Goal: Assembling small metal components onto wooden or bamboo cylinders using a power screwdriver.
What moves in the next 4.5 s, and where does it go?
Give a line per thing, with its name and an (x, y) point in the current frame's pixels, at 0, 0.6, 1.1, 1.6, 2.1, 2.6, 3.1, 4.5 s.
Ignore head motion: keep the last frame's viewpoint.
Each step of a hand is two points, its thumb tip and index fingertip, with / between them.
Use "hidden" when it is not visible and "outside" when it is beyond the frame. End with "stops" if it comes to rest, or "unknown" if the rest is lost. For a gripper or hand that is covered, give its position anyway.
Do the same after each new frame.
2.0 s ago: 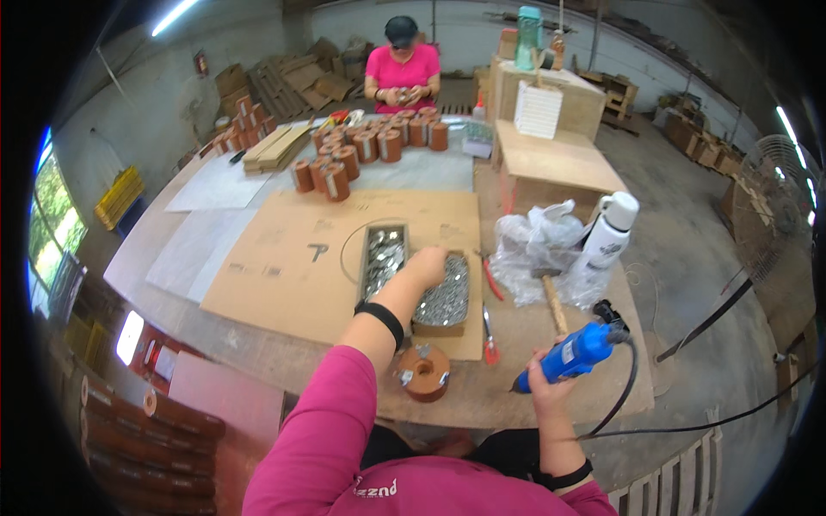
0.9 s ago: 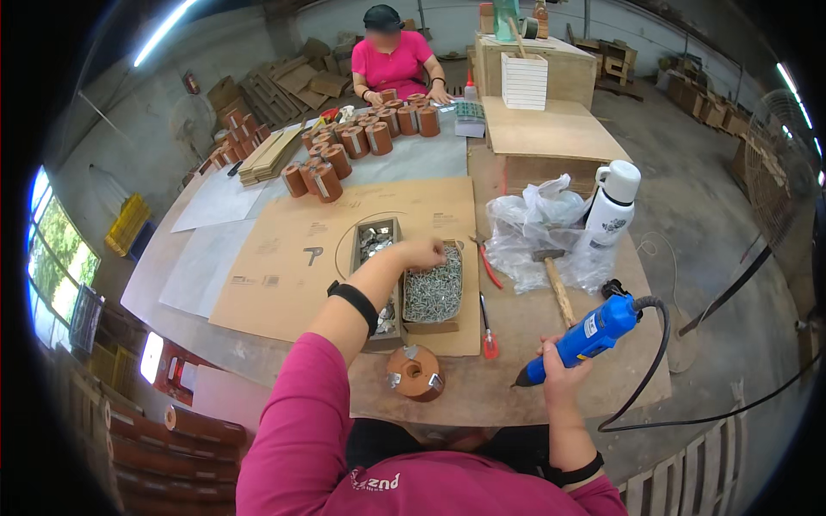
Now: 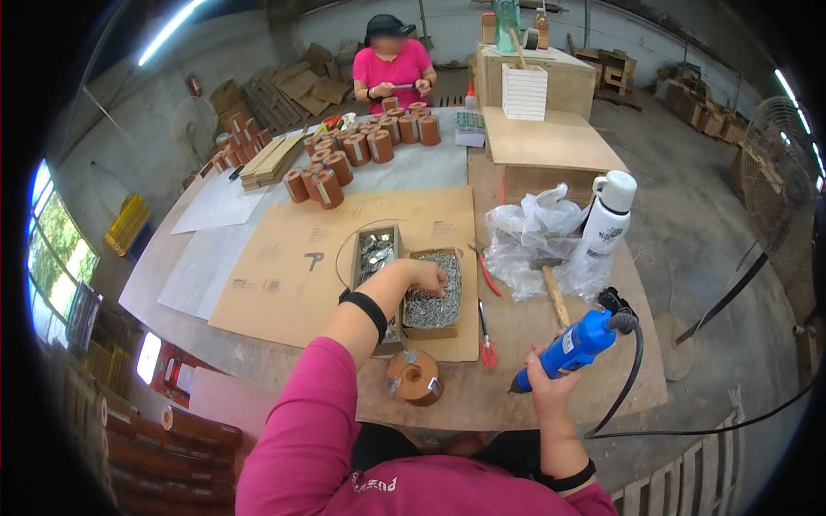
blue electric screwdriver: (570, 351) (571, 344) (568, 343) (565, 342) (566, 335) (563, 333) (560, 327) (553, 329)
brown wooden cylinder with metal strips: (414, 377) (414, 377) (414, 377) (414, 377) (414, 377) (414, 377) (414, 377) (428, 363)
left hand: (445, 298)/(443, 288) (436, 302)/(441, 297) (439, 305)/(439, 297) (434, 293)/(434, 285) (433, 298)/(437, 287) (374, 299)/(378, 287) (382, 305)/(378, 297) (435, 380)/(432, 370)
right hand: (529, 358)/(557, 334) (531, 354)/(560, 329) (535, 349)/(561, 325) (530, 347)/(546, 339) (533, 340)/(546, 334) (532, 337)/(546, 332) (533, 333)/(554, 317) (521, 341)/(539, 327)

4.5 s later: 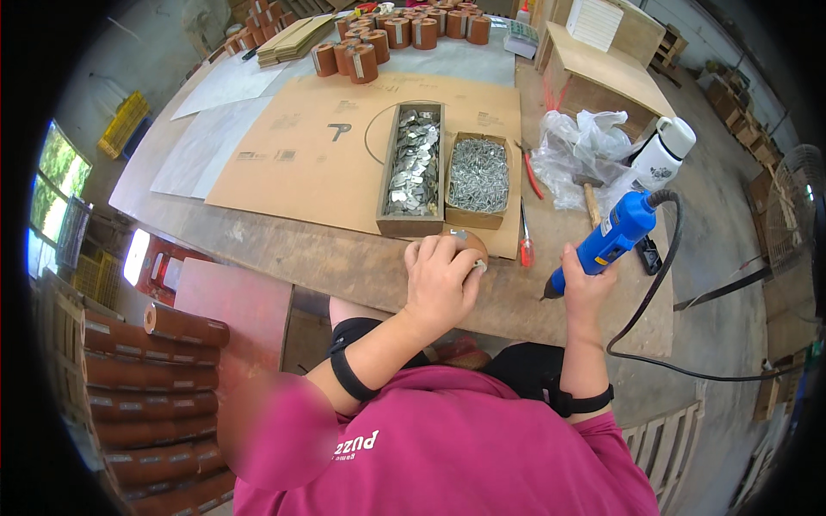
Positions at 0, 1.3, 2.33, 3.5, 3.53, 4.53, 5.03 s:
blue electric screwdriver: (604, 243) (608, 240) (609, 242) (607, 254) (613, 252) (638, 242) (596, 178)
brown wooden cylinder with metal strips: (467, 253) (475, 264) (475, 263) (471, 273) (471, 273) (471, 273) (463, 268)
small metal plate: (479, 264) (479, 284) (475, 285) (475, 285) (475, 285) (481, 284) (484, 284)
small screw: hidden hidden hidden (493, 190) (494, 195) (486, 281) hidden
left hand: (477, 272)/(476, 259) (476, 297)/(478, 267) (475, 293)/(475, 264) (493, 198)/(492, 187) (497, 205)/(495, 193) (482, 293)/(478, 282) (461, 291)/(484, 273)
right hand: (570, 246)/(590, 237) (570, 243)/(591, 237) (572, 243)/(591, 238) (578, 252)/(601, 241) (581, 253)/(604, 240) (582, 253)/(603, 166) (503, 216)/(525, 171)

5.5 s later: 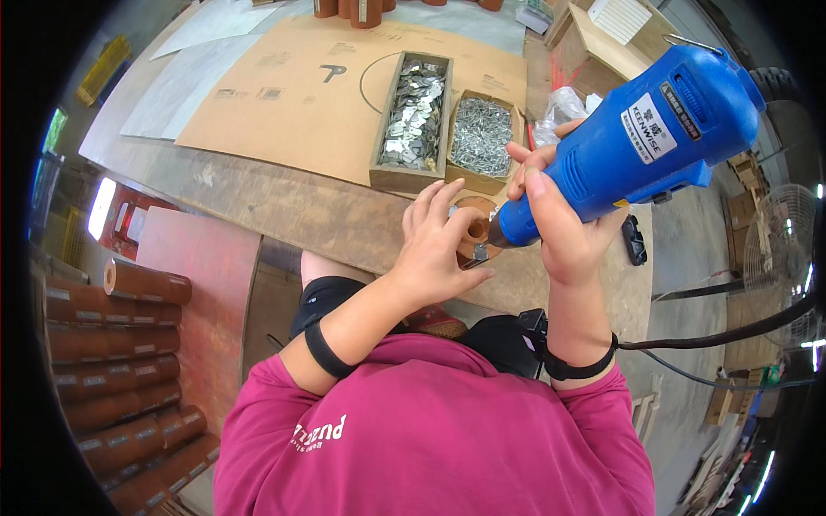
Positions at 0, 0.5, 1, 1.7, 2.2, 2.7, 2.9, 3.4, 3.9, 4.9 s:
blue electric screwdriver: (626, 148) (625, 142) (624, 156) (620, 235) (616, 233) (614, 234) (620, 238) (620, 236) (617, 241) (628, 282)
brown wooden cylinder with metal strips: (475, 231) (475, 227) (477, 230) (483, 238) (482, 240) (494, 237) (492, 235) (475, 241) (481, 236) (372, 28)
small metal plate: (480, 253) (481, 252) (479, 249) (465, 245) (461, 247) (460, 245) (460, 245) (462, 248) (472, 253) hidden
left hand: (482, 266)/(480, 210) (483, 263)/(474, 233) (479, 261)/(468, 232) (471, 266)/(471, 238) (453, 269)/(452, 202) (498, 262)/(496, 205) (487, 269)/(503, 213) (456, 225)/(445, 213) (465, 268)/(470, 236) (379, 46)/(370, 22)
right hand: (533, 173)/(563, 122) (529, 170)/(561, 122) (527, 178)/(550, 141) (595, 224)/(615, 215) (585, 226)/(601, 226) (583, 227)/(600, 227) (590, 230)/(606, 229) (593, 226)/(611, 225) (596, 229)/(608, 225) (601, 270)/(607, 268)

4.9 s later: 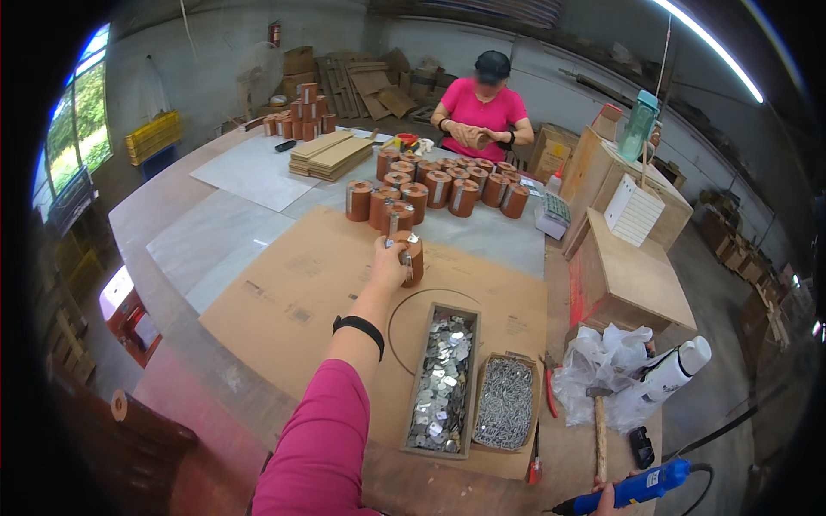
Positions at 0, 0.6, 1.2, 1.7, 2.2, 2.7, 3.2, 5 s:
blue electric screwdriver: (632, 490) (594, 473) (582, 467) (573, 473) (579, 472) (589, 434) (593, 445) (572, 468)
brown wooden cylinder with metal strips: (405, 258) (410, 251) (450, 224) stops
brown wooden cylinder with metal strips: (135, 409) (135, 409) (135, 409) (135, 409) (135, 409) (135, 409) (135, 409) (487, 482)
left hand: (410, 274)/(403, 244) (419, 272)/(388, 259) (435, 246)/(415, 218) (350, 240)/(348, 222) (159, 385)/(154, 362) (124, 445)/(117, 435) (144, 400)/(128, 400) (476, 509)/(467, 464)
right hand: (607, 487)/(614, 481) (580, 483)/(583, 478) (565, 478)/(559, 484) (559, 476)/(566, 469) (569, 467)/(570, 471) (563, 436)/(565, 442) (573, 445)/(573, 451) (561, 464)/(562, 463)

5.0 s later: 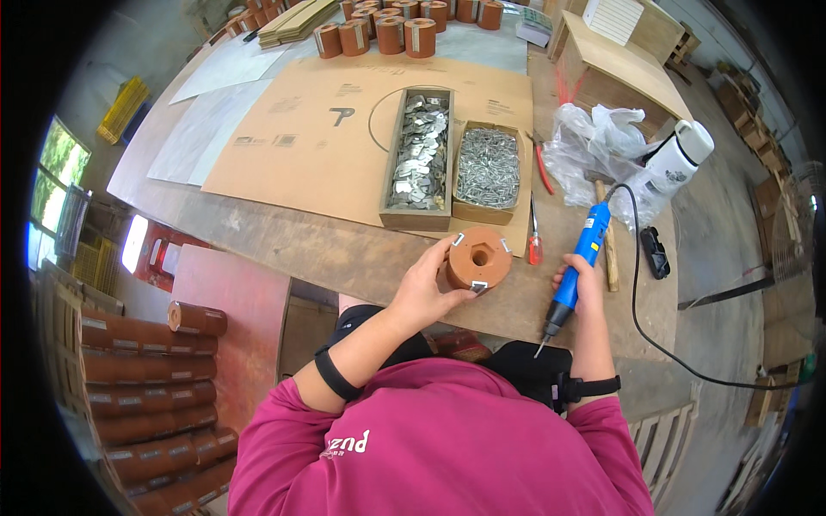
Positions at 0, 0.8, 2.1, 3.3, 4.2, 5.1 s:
small metal plate: hidden hidden (423, 194) (477, 282) stops
left hand: (472, 296)/(455, 238) (426, 189)/(421, 178) (433, 192)/(427, 193) (475, 297)/(482, 267) (472, 293)/(477, 271) (480, 193)/(483, 177)

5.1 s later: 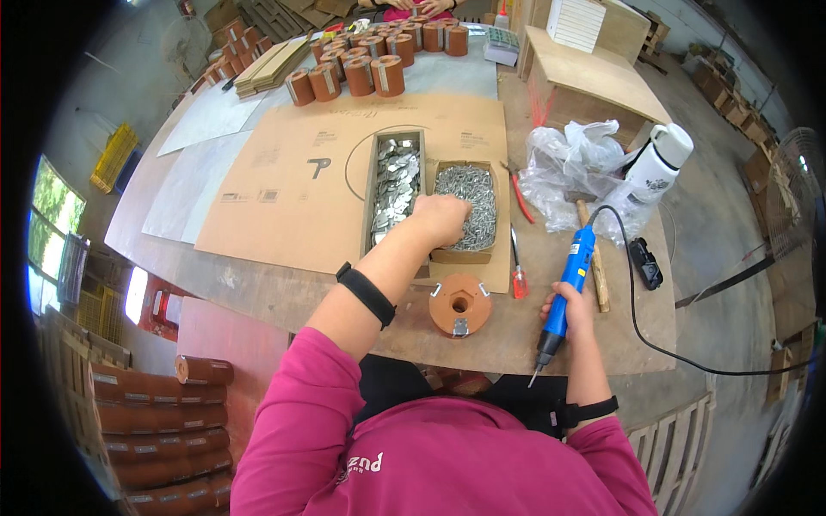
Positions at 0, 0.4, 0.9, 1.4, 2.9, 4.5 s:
blue electric screwdriver: (568, 290) (564, 292) (569, 289) (583, 320) (620, 271) (531, 215)
left hand: (462, 233)/(463, 215) (462, 237)/(462, 226) (472, 220)/(463, 226) (494, 364)/(494, 362) (473, 370)/(472, 345) (475, 338)/(464, 313)
right hand: (556, 284)/(559, 287) (554, 288)/(556, 289) (561, 278)/(562, 279) (703, 319)/(708, 268) (489, 333)/(546, 230) (456, 275)/(465, 262)

